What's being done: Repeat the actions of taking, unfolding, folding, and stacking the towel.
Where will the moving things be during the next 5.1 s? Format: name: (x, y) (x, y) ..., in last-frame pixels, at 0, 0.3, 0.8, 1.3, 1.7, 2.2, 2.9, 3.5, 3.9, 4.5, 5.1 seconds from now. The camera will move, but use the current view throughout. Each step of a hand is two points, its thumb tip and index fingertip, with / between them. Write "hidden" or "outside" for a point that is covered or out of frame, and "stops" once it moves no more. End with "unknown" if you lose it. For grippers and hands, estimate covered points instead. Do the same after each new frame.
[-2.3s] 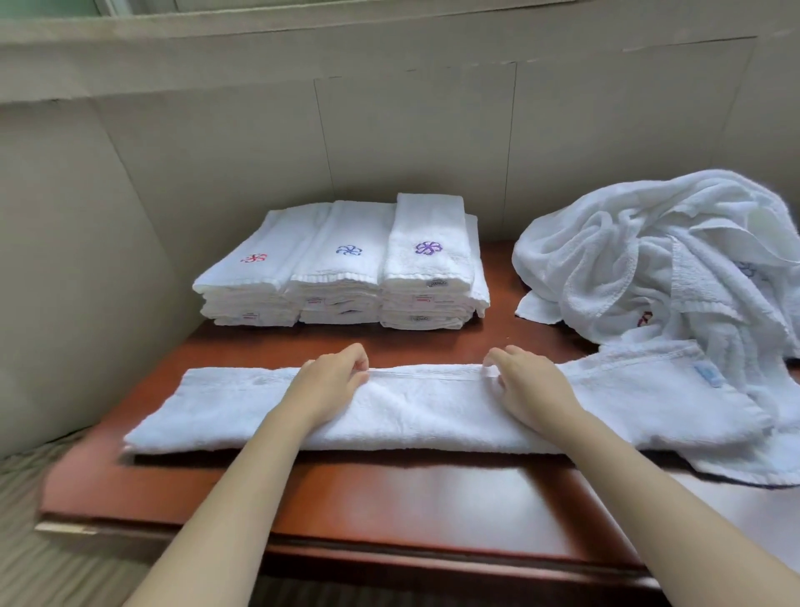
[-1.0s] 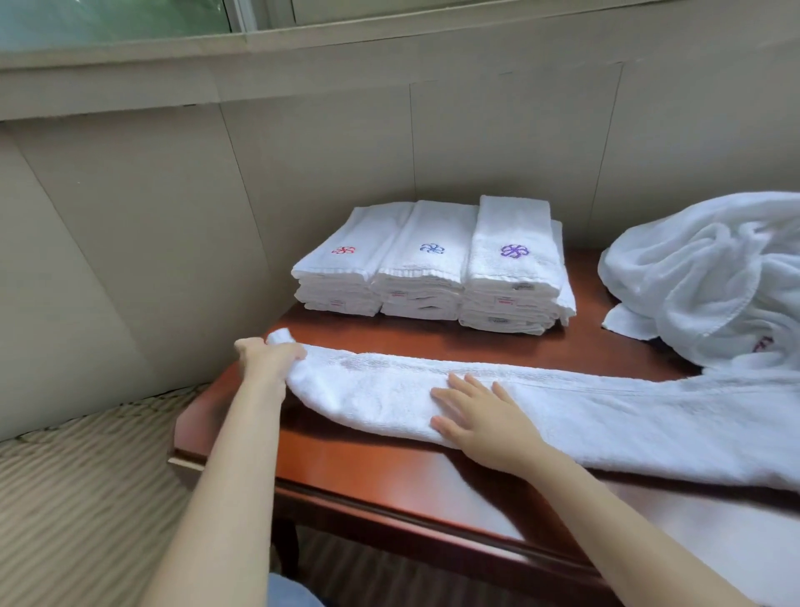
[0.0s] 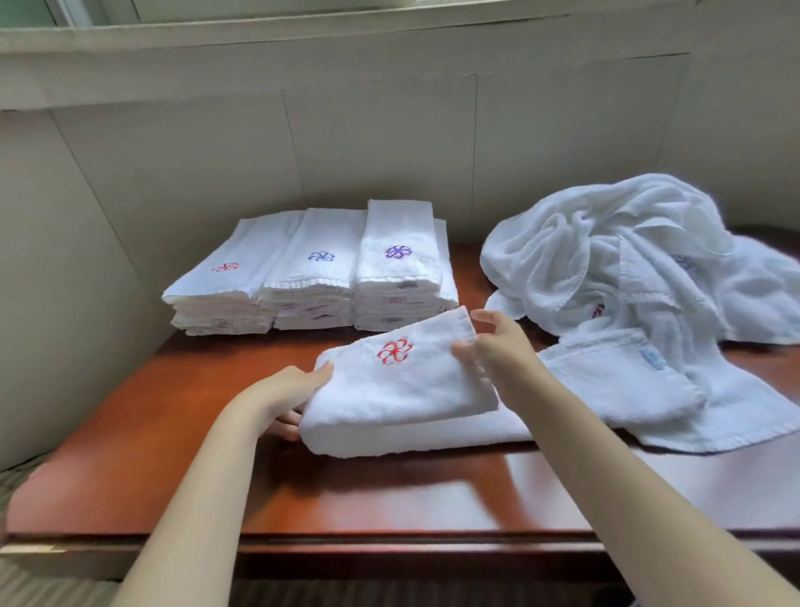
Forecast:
white towel with red flower: (412, 394) (488, 393) (526, 377) (524, 390) (483, 379) (417, 402) (388, 389) (342, 385) (355, 435) (343, 448) (348, 487)
left hand: (332, 360)/(326, 394) (409, 385)/(366, 368) (442, 383)/(412, 358) (416, 387)/(394, 345) (395, 375)/(369, 350) (319, 367)/(335, 355) (453, 436)/(441, 366) (206, 303)/(224, 288) (119, 430)/(32, 418) (228, 456)/(219, 449) (165, 433)/(168, 401)
right hand: (451, 349)/(466, 315) (567, 337)/(573, 314) (653, 334)/(653, 299) (639, 366)/(643, 344) (584, 374)/(582, 344) (525, 401)/(522, 400) (450, 368)/(451, 325) (439, 463)/(443, 421) (494, 406)/(524, 400) (440, 486)/(450, 479) (436, 450)/(423, 434)

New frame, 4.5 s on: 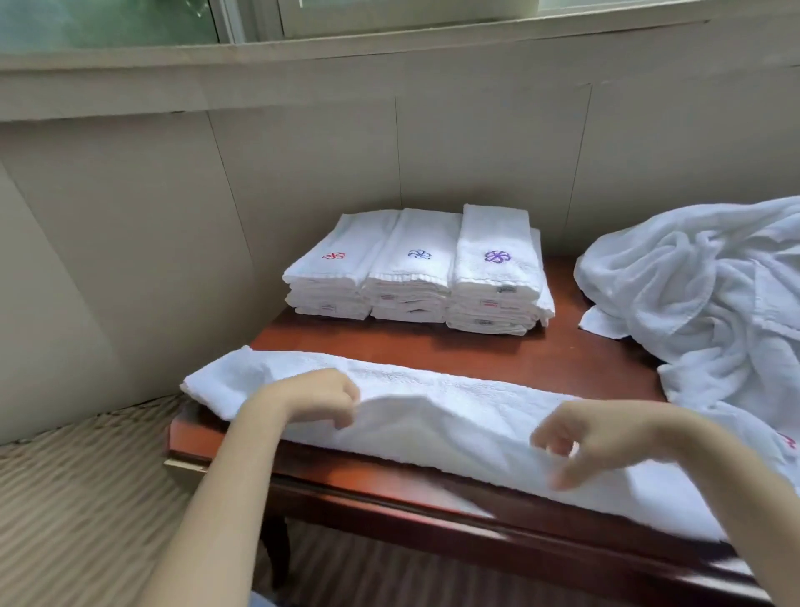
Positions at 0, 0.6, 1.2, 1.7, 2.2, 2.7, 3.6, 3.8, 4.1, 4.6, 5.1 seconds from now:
white towel with red flower: (450, 432) (440, 472) (440, 445) (427, 443) (446, 448) (455, 458) (470, 459) (487, 410) (481, 412) (447, 401) (461, 399)
left hand: (342, 421)/(337, 413) (283, 393)/(286, 366) (298, 330)/(310, 315) (262, 382)/(274, 375) (233, 392)/(232, 356) (312, 372)/(306, 367) (200, 353)/(224, 356) (255, 329)/(260, 323) (247, 349)/(241, 346) (245, 343)/(212, 357) (256, 354)/(227, 368)
right hand: (546, 484)/(559, 479) (532, 452)/(519, 435) (569, 415)/(549, 387) (546, 425)/(514, 409) (642, 476)/(581, 406) (562, 500)/(561, 470) (647, 567)/(630, 563) (652, 387)/(641, 387) (638, 409)/(634, 406) (620, 385)/(640, 380) (720, 382)/(719, 369)

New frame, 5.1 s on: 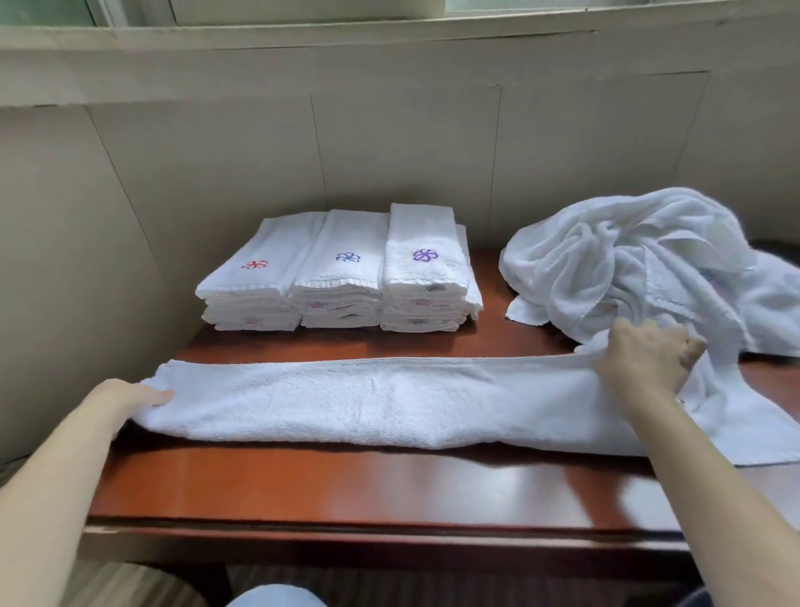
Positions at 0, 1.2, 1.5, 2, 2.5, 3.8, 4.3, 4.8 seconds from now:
white towel with red flower: (400, 403) (472, 406) (503, 406) (395, 394) (393, 392) (417, 446) (308, 280) (273, 229)
left hand: (169, 383)/(135, 402) (435, 338)/(431, 307) (414, 384)/(393, 394) (309, 377)/(284, 387) (294, 374)/(282, 376) (350, 354)/(356, 342) (241, 184)/(250, 180) (237, 150)/(227, 158)
right hand: (625, 357)/(624, 346) (572, 388)/(573, 349) (670, 396)/(652, 354) (519, 383)/(504, 347) (508, 381)/(519, 358) (420, 385)/(432, 378) (329, 190)/(318, 188) (291, 159)/(303, 149)

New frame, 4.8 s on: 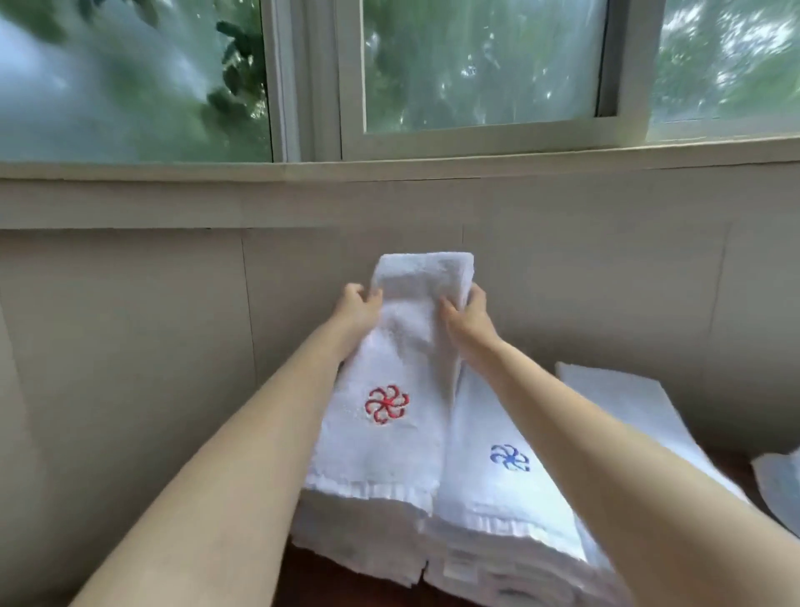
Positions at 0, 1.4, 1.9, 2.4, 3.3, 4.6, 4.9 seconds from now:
white towel with red flower: (394, 375) (395, 409) (379, 401) stops
left hand: (379, 288)/(363, 294) (372, 415)/(331, 417) (354, 567)/(330, 472) outside outside outside unknown
right hand: (443, 304)/(456, 289) (404, 414)/(416, 412) outside unknown

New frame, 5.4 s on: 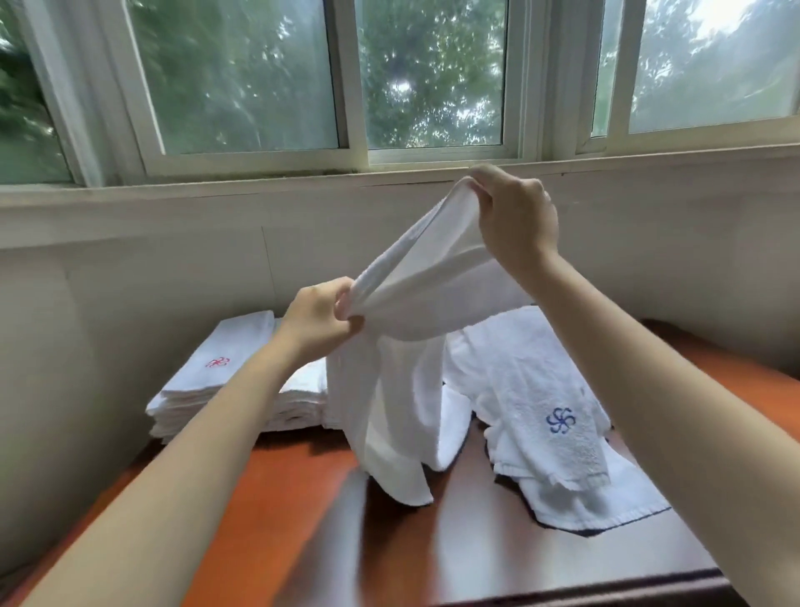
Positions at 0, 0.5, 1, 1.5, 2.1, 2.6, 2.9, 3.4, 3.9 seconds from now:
white towel with red flower and tag: (406, 338) (321, 362) (366, 389) (352, 351) (363, 350) (363, 468) (349, 521) (370, 539) (345, 546)
left hand: (356, 318)/(358, 306) (174, 256)/(201, 250) (172, 313)/(173, 328) (66, 318)/(82, 308) outside/(22, 148) (219, 392)/(223, 396) (224, 412)/(220, 429) (176, 512)/(166, 525) (158, 531)/(144, 514)
right hand: (477, 175)/(467, 177) (389, 116)/(420, 126) (427, 204)/(448, 210) (522, 176)/(506, 171) (602, 55)/(586, 48) (475, 346)/(472, 344) (458, 372)/(447, 368) (498, 451)/(501, 453) (358, 491)/(361, 470)

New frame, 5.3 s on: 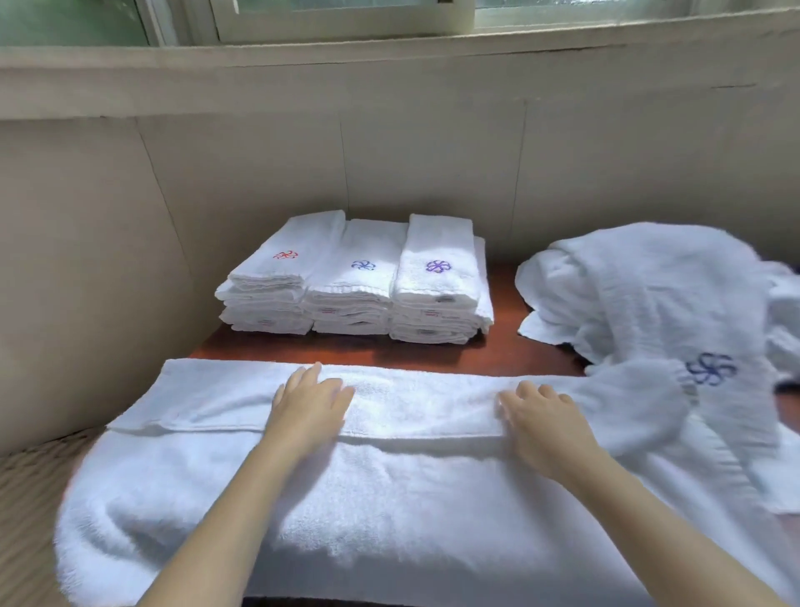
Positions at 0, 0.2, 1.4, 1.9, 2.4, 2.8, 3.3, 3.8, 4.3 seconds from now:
white towel with red flower and tag: (419, 476) (443, 477) (456, 485) (432, 476) (437, 430) (422, 437) (422, 437) (408, 416) (421, 372)
left hand: (346, 385)/(345, 377) (430, 395)/(424, 379) (471, 400)/(473, 384) (307, 365)/(310, 361) (357, 369)/(354, 351) (335, 395)/(329, 367) (335, 542)/(346, 435) (272, 455)/(282, 455) (267, 330)/(283, 309)
right hand: (514, 411)/(502, 399) (592, 422)/(573, 393) (744, 427)/(751, 406) (640, 381)/(637, 384) (546, 416)/(554, 392) (430, 562)/(408, 477) outside/(455, 562) (445, 458)/(431, 426) (535, 358)/(525, 352)

